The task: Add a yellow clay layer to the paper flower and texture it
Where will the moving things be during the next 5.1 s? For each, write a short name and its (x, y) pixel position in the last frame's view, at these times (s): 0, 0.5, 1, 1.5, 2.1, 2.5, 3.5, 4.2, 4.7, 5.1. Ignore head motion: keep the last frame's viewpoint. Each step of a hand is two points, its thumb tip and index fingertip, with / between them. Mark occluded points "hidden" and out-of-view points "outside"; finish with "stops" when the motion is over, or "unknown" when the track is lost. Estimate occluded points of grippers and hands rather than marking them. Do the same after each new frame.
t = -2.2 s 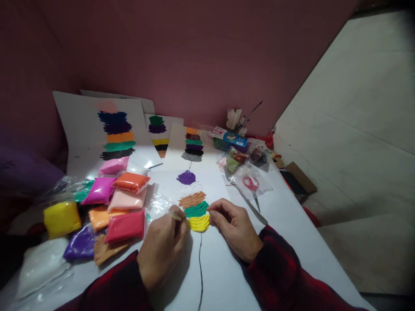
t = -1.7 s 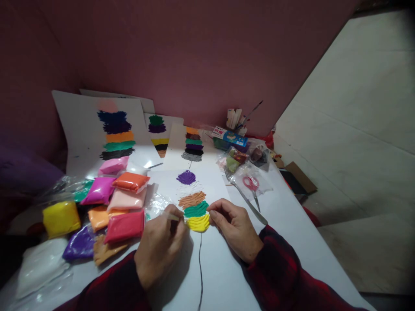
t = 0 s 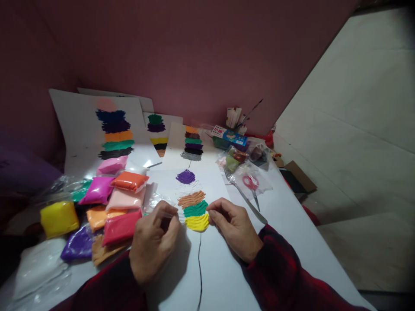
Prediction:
clear plastic fork: (165, 210) (171, 215) (171, 217) (174, 224) (179, 229) (179, 229) (175, 224) (180, 227) (178, 227) (176, 226)
left hand: (175, 213)/(178, 216) (180, 217)/(181, 222) (179, 220)/(182, 226) (186, 225)/(192, 228) (190, 230)/(195, 234) (189, 231)/(196, 233) (184, 226)/(189, 230) (188, 226)/(194, 231) (184, 226)/(190, 234) (180, 226)/(186, 235)

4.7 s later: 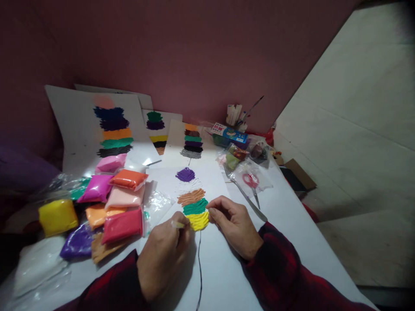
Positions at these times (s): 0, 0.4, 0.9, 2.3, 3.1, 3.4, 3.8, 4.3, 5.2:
clear plastic fork: (178, 225) (176, 224) (174, 221) (172, 221) (174, 222) (177, 224) (175, 221) (171, 219) (173, 219)
left hand: (184, 224)/(190, 232) (180, 224)/(186, 233) (182, 224)/(187, 228) (180, 222)/(183, 231) (182, 224)/(186, 232) (184, 226)/(189, 235) (183, 224)/(187, 236) (179, 222)/(182, 232) (180, 222)/(181, 234)

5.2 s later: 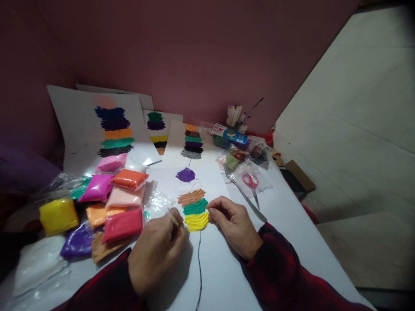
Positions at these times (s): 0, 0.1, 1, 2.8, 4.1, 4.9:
clear plastic fork: (173, 219) (172, 218) (177, 220) hidden (219, 217) (221, 217)
left hand: (180, 222)/(181, 234) (180, 222)/(181, 234) (185, 223)/(189, 228) (201, 267)/(215, 247) (204, 266)/(208, 263) (205, 267)/(208, 264)
right hand: (210, 210)/(208, 213) (210, 209)/(208, 213) (210, 209)/(207, 213) (213, 263)/(200, 262) (207, 218)/(209, 221) (211, 219)/(207, 227)

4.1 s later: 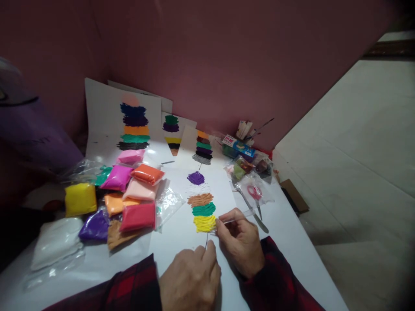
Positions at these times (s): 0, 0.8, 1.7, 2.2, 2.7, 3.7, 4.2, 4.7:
right hand: (218, 220)/(218, 224) (221, 221)/(218, 229) (225, 219)/(223, 227) (224, 217)/(227, 222) (218, 221)/(221, 226) (220, 221)/(222, 227) (219, 222)/(220, 229) (222, 221)/(224, 230)

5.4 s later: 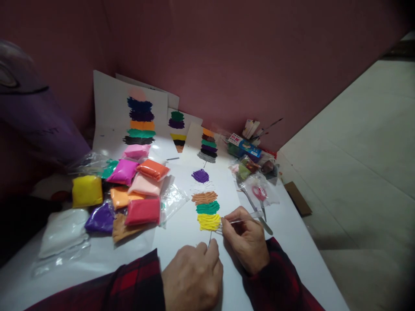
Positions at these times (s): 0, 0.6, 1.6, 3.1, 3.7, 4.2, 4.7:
clear plastic fork: (235, 221) (237, 221) (235, 220) (237, 220) (238, 219) (239, 217) (238, 208)
right hand: (223, 218)/(226, 225) (224, 217)/(227, 224) (223, 217)/(226, 223) (228, 217)/(227, 226) (229, 215)/(229, 222) (229, 214)/(231, 221) (228, 203)/(228, 203)

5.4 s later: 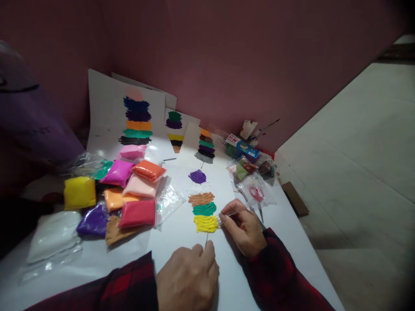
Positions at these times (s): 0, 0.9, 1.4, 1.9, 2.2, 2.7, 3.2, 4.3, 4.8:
clear plastic fork: (232, 215) (233, 209) (238, 209) (230, 214) (228, 215) (229, 215) (231, 214) (231, 214) (236, 213)
right hand: (222, 214)/(223, 217) (225, 211)/(222, 215) (227, 209)/(227, 210) (218, 213)/(220, 215) (216, 214)/(218, 216) (219, 214)/(218, 218) (222, 212)/(221, 218) (223, 212)/(222, 218) (225, 211)/(226, 214)

